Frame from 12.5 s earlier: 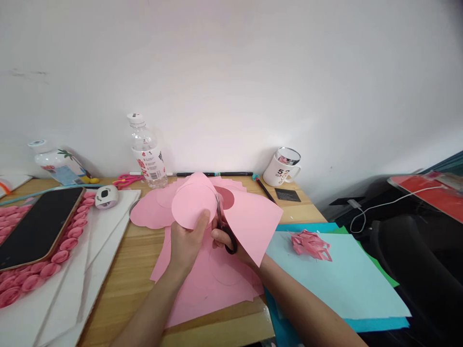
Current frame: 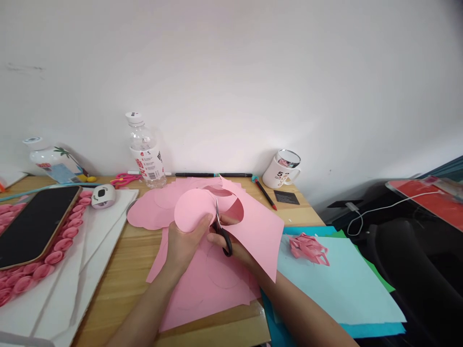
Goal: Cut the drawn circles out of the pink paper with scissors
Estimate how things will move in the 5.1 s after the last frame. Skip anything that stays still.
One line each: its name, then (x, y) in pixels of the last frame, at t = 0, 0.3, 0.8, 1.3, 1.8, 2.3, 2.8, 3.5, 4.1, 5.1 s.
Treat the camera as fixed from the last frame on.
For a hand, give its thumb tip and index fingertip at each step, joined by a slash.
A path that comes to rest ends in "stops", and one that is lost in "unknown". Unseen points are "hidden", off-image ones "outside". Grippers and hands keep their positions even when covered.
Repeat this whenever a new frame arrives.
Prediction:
pink paper sheet with drawn circles: (257, 229) (257, 229) (257, 228) (257, 229) (256, 228) (257, 227) (257, 225) (257, 225) (257, 224) (250, 208)

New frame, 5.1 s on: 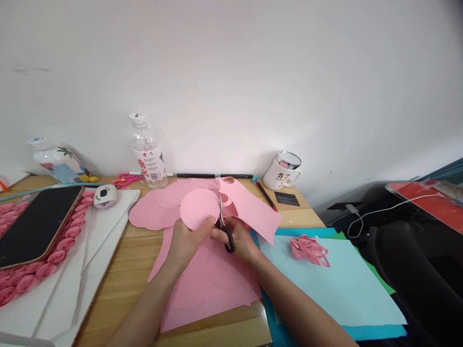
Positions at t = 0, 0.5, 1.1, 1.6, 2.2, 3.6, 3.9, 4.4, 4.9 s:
pink paper sheet with drawn circles: (251, 208) (251, 208) (250, 208) (250, 208) (250, 208) (230, 171) (245, 191) (218, 190) (206, 201)
pink paper circle: (200, 209) (200, 208) (200, 206) (200, 202) (171, 198) hidden hidden hidden hidden
left hand: (214, 219)/(210, 219) (213, 218)/(210, 219) (212, 217)/(211, 221) (208, 214)/(207, 221) (190, 205)/(193, 212) (191, 197)/(187, 208) (210, 213)/(205, 226) (217, 219)/(212, 227) (219, 221)/(209, 232)
right hand: (210, 234)/(214, 229) (210, 232)/(215, 230) (210, 231)/(217, 232) (210, 231)/(219, 236) (214, 232)/(221, 239) (217, 246)/(209, 240) (214, 232)/(211, 225) (212, 236)/(213, 224) (209, 235)/(215, 228)

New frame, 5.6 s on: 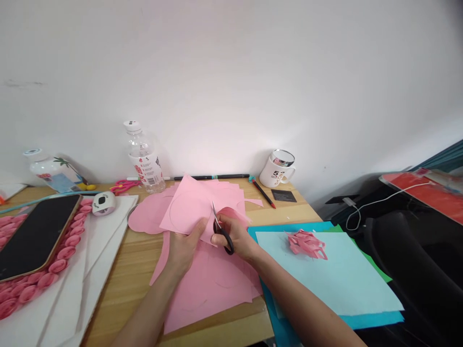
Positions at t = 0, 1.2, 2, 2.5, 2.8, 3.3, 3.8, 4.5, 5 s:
black-handled scissors: (218, 228) (219, 226) (219, 226) (219, 226) (219, 226) (220, 226) (233, 227) (219, 233) (217, 234)
pink paper sheet with drawn circles: (204, 205) (205, 204) (205, 204) (205, 204) (204, 204) (204, 203) (199, 202) (199, 202) (207, 195)
left hand: (208, 218)/(200, 208) (210, 219)/(204, 209) (210, 219)/(205, 207) (210, 220)/(203, 206) (210, 219)/(203, 204) (206, 217)/(205, 213) (195, 212)/(195, 212) (192, 212)/(192, 210) (195, 214)/(194, 214)
right hand: (208, 241)/(216, 232) (207, 239)/(216, 232) (207, 236)/(217, 234) (208, 236)/(216, 234) (210, 236)/(215, 234) (209, 234)/(214, 232) (237, 234)/(215, 228) (219, 245)/(199, 218) (213, 249)/(200, 232)

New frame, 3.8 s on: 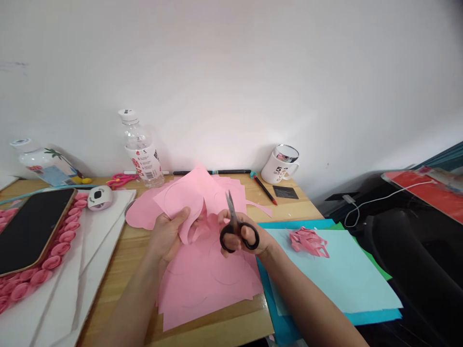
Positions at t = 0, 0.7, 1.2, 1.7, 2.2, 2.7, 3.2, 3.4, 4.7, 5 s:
black-handled scissors: (235, 225) (221, 231) (218, 231) (224, 224) stops
pink paper sheet with drawn circles: (200, 198) (199, 198) (208, 191) (215, 194) (216, 195) (215, 195) (214, 196) (213, 196) (211, 201) (213, 202)
left hand: (195, 208)/(195, 208) (192, 208)/(192, 206) (195, 211)/(194, 210) (204, 215)/(201, 222) (204, 216)/(201, 224) (205, 216)/(202, 218) (203, 216)/(201, 214) (202, 217)/(200, 214) (205, 216)/(204, 223) (204, 218)/(205, 224)
right hand: (239, 233)/(216, 225) (220, 243)/(199, 215) (214, 247)/(200, 229) (216, 237)/(213, 229) (214, 243)/(217, 232) (215, 242)/(214, 232) (212, 241)/(213, 233) (212, 240)/(215, 234) (213, 244)/(214, 231) (212, 246)/(214, 230)

